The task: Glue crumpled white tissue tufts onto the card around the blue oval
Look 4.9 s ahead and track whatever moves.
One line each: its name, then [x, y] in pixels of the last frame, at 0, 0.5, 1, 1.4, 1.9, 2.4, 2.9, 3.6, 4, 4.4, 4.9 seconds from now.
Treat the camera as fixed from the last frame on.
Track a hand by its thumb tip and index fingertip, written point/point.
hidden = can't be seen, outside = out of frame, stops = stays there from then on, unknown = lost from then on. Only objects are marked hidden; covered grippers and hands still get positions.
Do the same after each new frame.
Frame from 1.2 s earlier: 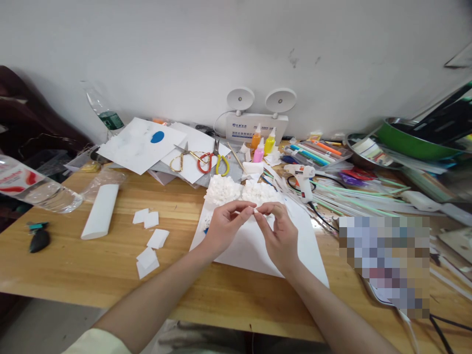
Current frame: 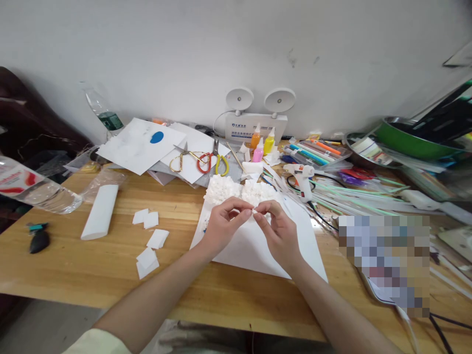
small white tissue tuft: [254, 210] [257, 211] [256, 212] [257, 212] [260, 223] [259, 226] [258, 215] [258, 220] [256, 212] [256, 212] [244, 204]
left hand: [251, 211]/[253, 211] [254, 214]/[257, 213] [255, 214]/[256, 213] [256, 214]/[259, 209] [258, 228]/[267, 221] [256, 228]/[262, 227] [257, 222]/[258, 214] [260, 222]/[257, 224] [255, 213]/[253, 217] [256, 218]/[255, 216] [246, 205]/[243, 211]
right hand: [257, 214]/[257, 215] [260, 213]/[261, 213] [258, 214]/[256, 211] [260, 214]/[259, 214] [260, 224]/[259, 226] [256, 227]/[253, 228] [262, 212]/[262, 215] [259, 221]/[261, 221] [257, 217]/[255, 215] [260, 215]/[260, 218] [290, 192]/[285, 194]

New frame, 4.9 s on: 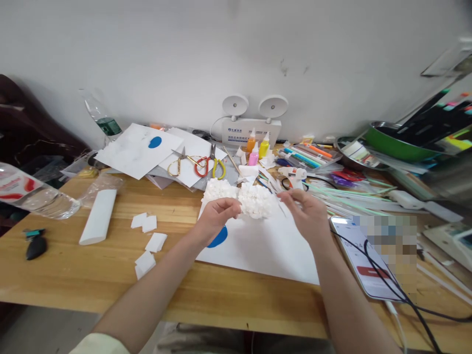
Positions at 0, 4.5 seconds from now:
white hot glue gun: [294, 177] [290, 219]
right hand: [283, 195]/[279, 197] [274, 228]/[277, 235]

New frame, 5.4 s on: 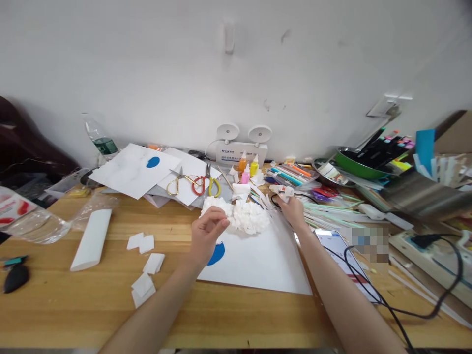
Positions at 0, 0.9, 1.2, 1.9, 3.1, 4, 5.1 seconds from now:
small white tissue tuft: [229, 219] [220, 242] hidden hidden hidden hidden hidden
left hand: [227, 221]/[227, 221] [220, 238]/[220, 239] [230, 239]/[226, 241] [229, 241]/[225, 247] [224, 241]/[223, 245] stops
right hand: [277, 197]/[280, 198] [313, 212]/[312, 212] stops

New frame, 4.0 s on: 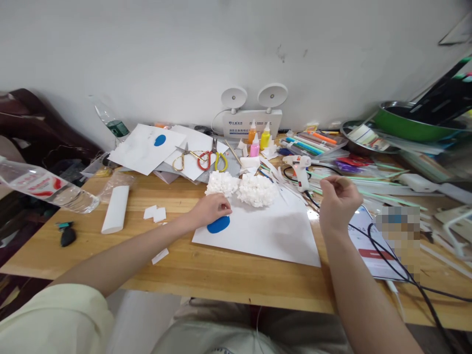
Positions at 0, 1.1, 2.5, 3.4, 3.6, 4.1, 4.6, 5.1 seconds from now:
left hand: [231, 211]/[229, 212] [228, 212]/[229, 214] [229, 210]/[229, 210] [195, 213]/[199, 212] [195, 236]/[196, 224] [202, 240]/[202, 226] [239, 215]/[245, 200] [247, 212]/[245, 221]
right hand: [323, 181]/[324, 182] [325, 181]/[325, 182] [334, 179]/[334, 181] [283, 199]/[282, 198] [287, 198]/[285, 198] [289, 194]/[289, 195] [251, 212]/[251, 212] [250, 210]/[249, 213]

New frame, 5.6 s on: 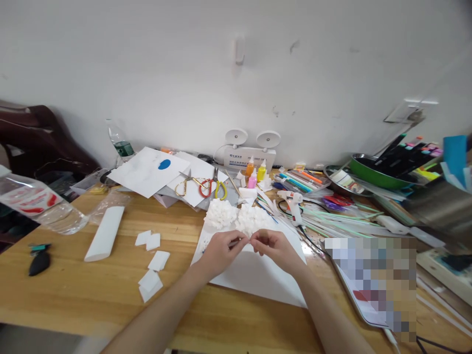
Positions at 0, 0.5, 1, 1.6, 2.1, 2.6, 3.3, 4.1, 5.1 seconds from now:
left hand: [247, 240]/[249, 246] [247, 242]/[248, 246] [245, 242]/[246, 246] [246, 243]/[248, 246] [245, 243]/[251, 240] [245, 242]/[251, 239] [244, 239]/[248, 239] [245, 239]/[249, 239] [246, 240]/[253, 236]

